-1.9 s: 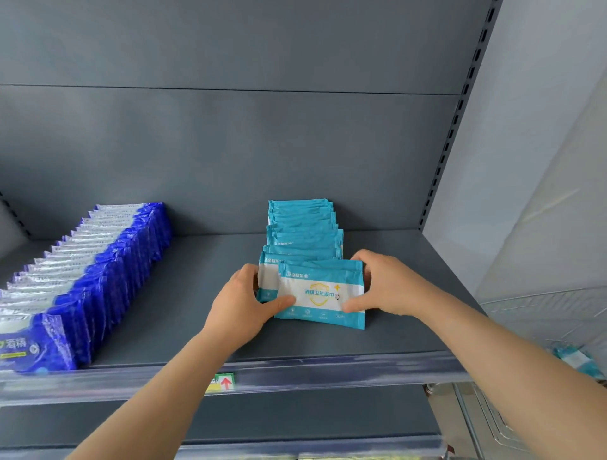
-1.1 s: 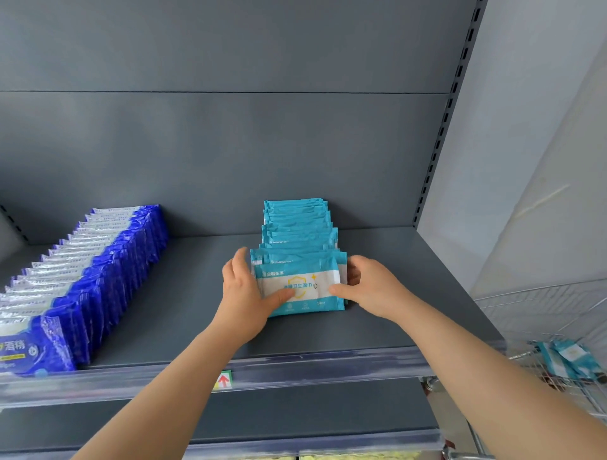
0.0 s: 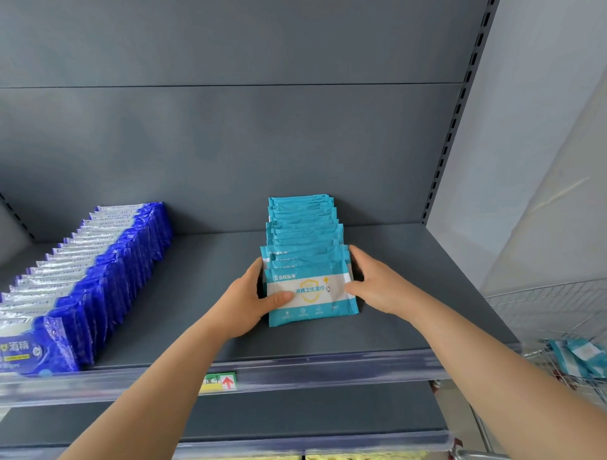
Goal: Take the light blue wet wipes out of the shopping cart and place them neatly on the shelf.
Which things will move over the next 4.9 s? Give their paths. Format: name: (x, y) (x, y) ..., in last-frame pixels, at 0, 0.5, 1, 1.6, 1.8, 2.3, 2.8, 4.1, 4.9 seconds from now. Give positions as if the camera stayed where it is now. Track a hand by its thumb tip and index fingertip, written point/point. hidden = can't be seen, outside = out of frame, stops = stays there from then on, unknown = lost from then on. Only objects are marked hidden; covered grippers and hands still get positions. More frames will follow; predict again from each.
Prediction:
bunch of light blue wet wipe packs: (588, 354) (588, 354) (588, 354) (588, 354) (588, 354) (588, 354) (588, 354) (588, 354) (561, 355)
left hand: (293, 293)/(282, 264) (266, 261)/(259, 247) (296, 283)/(278, 248) (294, 283)/(270, 250) (296, 286)/(286, 264) (352, 275)/(343, 253) outside (576, 344)/(567, 342) (558, 354)/(556, 352)
right hand: (339, 284)/(336, 254) (340, 278)/(344, 254) (343, 233)/(339, 239) (353, 239)/(353, 260) (343, 267)/(332, 269) (407, 280)/(406, 257) outside (604, 356)/(597, 348) (585, 360)/(582, 357)

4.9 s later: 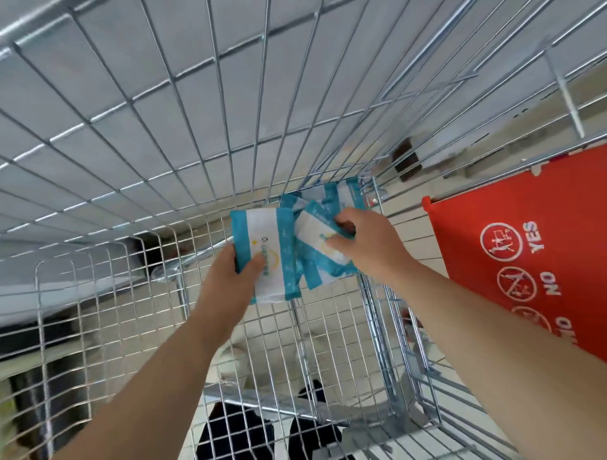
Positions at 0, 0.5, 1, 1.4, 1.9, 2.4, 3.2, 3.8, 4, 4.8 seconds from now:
bunch of light blue wet wipe packs: (266, 254) (238, 269) (237, 270) (205, 274) (153, 297) hidden hidden hidden hidden hidden
bunch of light blue wet wipe packs: (322, 244) (315, 242) (285, 263) (285, 241) (246, 267) hidden hidden hidden hidden hidden
left hand: (260, 255)/(262, 245) (237, 269)/(234, 257) (242, 268)/(235, 256) (204, 266)/(202, 258) (149, 282)/(147, 264) unknown
right hand: (327, 238)/(330, 226) (322, 246)/(331, 232) (293, 268)/(291, 265) (293, 243)/(297, 249) (270, 262)/(273, 250) unknown

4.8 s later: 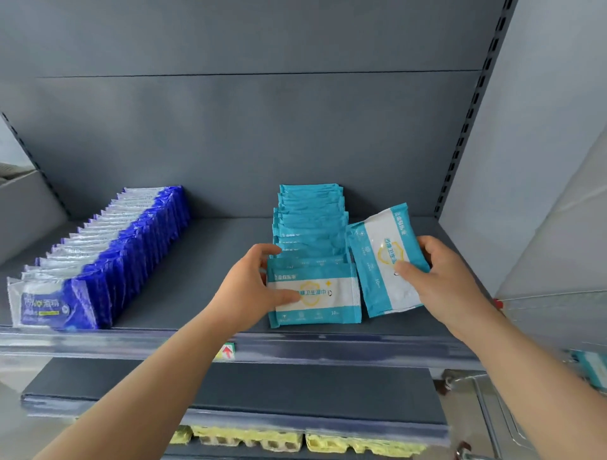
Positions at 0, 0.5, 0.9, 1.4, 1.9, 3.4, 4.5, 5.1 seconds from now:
bunch of light blue wet wipe packs: (314, 293) (303, 292) (305, 295) (304, 298) (288, 287) (306, 275) (285, 280) (283, 293)
bunch of light blue wet wipe packs: (388, 260) (409, 305) (409, 305) (409, 305) (409, 305) (404, 288) (343, 282) (339, 304)
left hand: (300, 293)/(283, 252) (287, 291)/(282, 259) (286, 292)/(277, 262) (285, 289)/(273, 262) (273, 283)/(255, 258) (293, 290)/(267, 249) (299, 283)/(290, 276) (275, 266)/(275, 278)
right hand: (394, 258)/(399, 246) (366, 251)/(357, 241) (340, 258)/(337, 262) (350, 280)/(335, 271) (392, 261)/(389, 252) (398, 290)/(416, 289) (351, 282)/(348, 275) (352, 294)/(345, 274)

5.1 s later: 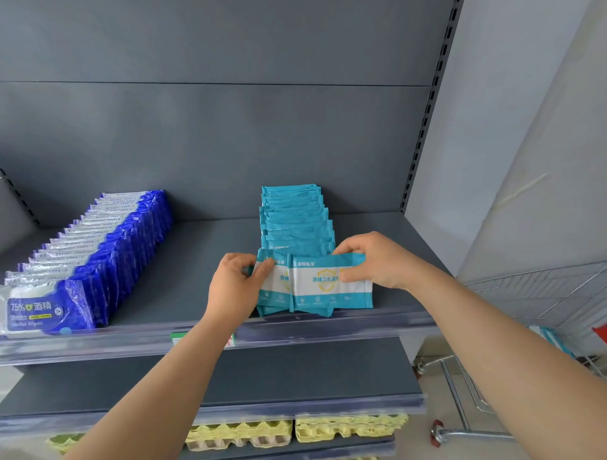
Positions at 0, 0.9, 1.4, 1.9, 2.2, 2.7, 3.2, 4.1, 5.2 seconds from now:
bunch of light blue wet wipe packs: (277, 280) (293, 264) (299, 262) (299, 262) hidden hidden hidden hidden hidden
bunch of light blue wet wipe packs: (329, 283) (308, 289) (303, 288) (305, 290) hidden hidden hidden hidden hidden
light blue wet wipe pack: (548, 338) (548, 338) (548, 338) (548, 338) (548, 338) (548, 338) (548, 338) (527, 338) (546, 296)
light blue wet wipe pack: (558, 344) (558, 344) (558, 344) (558, 344) (558, 344) (558, 344) (558, 344) (549, 341) (578, 297)
left hand: (267, 257)/(267, 269) (282, 281)/(261, 231) (282, 279)/(261, 245) (456, 268)/(447, 264) (598, 292)/(584, 292) (599, 295)/(590, 292) (541, 315)/(537, 318) (519, 335)/(516, 331) (530, 296)/(529, 295)
right hand: (338, 276)/(331, 260) (315, 294)/(312, 236) (316, 284)/(326, 232) (491, 273)/(485, 255) outside outside (576, 335)/(575, 335) (548, 348)/(548, 340) (580, 302)/(579, 299)

